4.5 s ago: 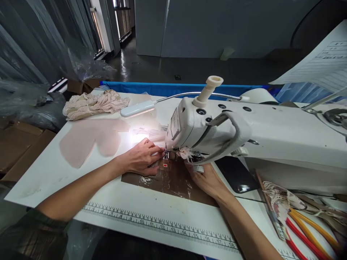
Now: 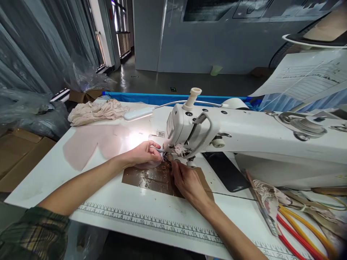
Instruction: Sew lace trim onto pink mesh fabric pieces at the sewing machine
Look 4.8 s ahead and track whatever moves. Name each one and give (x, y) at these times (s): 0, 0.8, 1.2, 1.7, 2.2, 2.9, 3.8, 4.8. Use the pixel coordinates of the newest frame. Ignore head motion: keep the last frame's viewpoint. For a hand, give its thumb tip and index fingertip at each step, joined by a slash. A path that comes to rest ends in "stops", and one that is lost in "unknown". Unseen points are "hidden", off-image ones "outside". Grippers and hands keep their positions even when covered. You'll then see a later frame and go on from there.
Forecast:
black thread snips: hidden (175, 167) (171, 164) (171, 163) (171, 165) (161, 164) (161, 168) hidden
pink mesh fabric piece: (156, 147) (155, 148) (155, 147) (148, 156) (148, 155) (151, 159) (151, 159) (140, 146)
left hand: (165, 160)/(160, 149) (161, 158)/(160, 149) (156, 162)/(160, 158) (144, 154)/(151, 141) (151, 155)/(154, 143) (155, 166)/(159, 146) (157, 169)/(159, 144) (142, 159)/(149, 133)
right hand: (173, 161)/(171, 174) (166, 159)/(165, 161) (162, 160)/(162, 162) (164, 159)/(163, 161) (164, 160)/(163, 161) (164, 164)/(159, 165) (159, 165)/(159, 169) (174, 162)/(176, 173)

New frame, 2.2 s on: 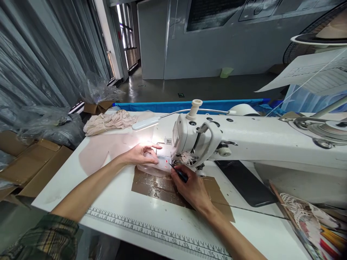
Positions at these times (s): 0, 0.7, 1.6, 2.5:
black thread snips: (181, 174) (169, 173) (169, 177) hidden
pink mesh fabric piece: (156, 164) (159, 168) (159, 168) (148, 155)
left hand: (159, 164)/(162, 151) (163, 176)/(167, 154) (166, 178)/(167, 153) (151, 168)/(157, 141)
right hand: (172, 169)/(172, 171) (172, 174)/(168, 174) (167, 175)/(168, 178) (183, 171)/(186, 183)

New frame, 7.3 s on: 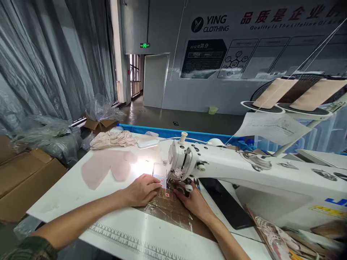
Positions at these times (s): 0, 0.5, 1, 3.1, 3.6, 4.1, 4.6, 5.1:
left hand: (155, 192)/(162, 188) (165, 183)/(167, 185) (166, 185)/(166, 186) (164, 184)/(162, 189) (164, 182)/(164, 184) (162, 182)/(165, 182) stops

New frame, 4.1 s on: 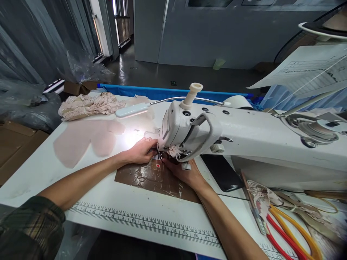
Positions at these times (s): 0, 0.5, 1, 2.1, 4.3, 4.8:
pink mesh fabric piece: (73, 143) (73, 143) (73, 143) (73, 143) (80, 141) (144, 189)
left hand: (153, 152)/(157, 153) (152, 152)/(156, 153) (151, 151)/(155, 152) (152, 151)/(156, 152) (77, 131)/(81, 132) (139, 211)/(140, 211)

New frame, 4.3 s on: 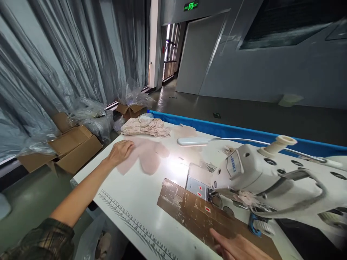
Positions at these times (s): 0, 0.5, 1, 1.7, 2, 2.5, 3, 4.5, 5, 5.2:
pink mesh fabric piece: (130, 154) (196, 235) (204, 223) (207, 215) (203, 215) (201, 215) (204, 222) (191, 211) stops
left hand: (132, 145)/(133, 146) (192, 259)/(192, 259) (175, 196)/(186, 183) (196, 182)/(188, 183) (192, 177)/(181, 178) (186, 177)/(183, 170) (197, 213)/(200, 204) (183, 199)/(181, 180) stops

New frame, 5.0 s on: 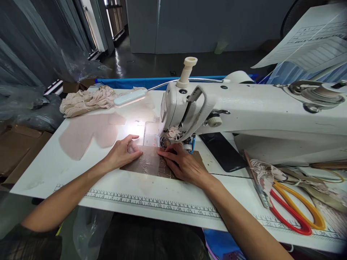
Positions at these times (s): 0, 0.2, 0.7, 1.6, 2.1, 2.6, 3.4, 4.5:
pink mesh fabric piece: (147, 159) (147, 159) (147, 160) (150, 161) (150, 162) (152, 164) (153, 164) (160, 157)
left hand: (142, 152)/(140, 139) (142, 152)/(140, 138) (147, 144)/(147, 143) (156, 150)/(157, 144) (156, 150)/(157, 144) (159, 152)/(158, 154) (158, 155)/(158, 148) (156, 152)/(155, 149)
right hand: (166, 158)/(156, 153) (166, 163)/(156, 159) (167, 166)/(156, 163) (166, 159)/(157, 155) (166, 159)/(158, 155) (166, 160)/(159, 157) (168, 159)/(159, 153) (174, 150)/(171, 151)

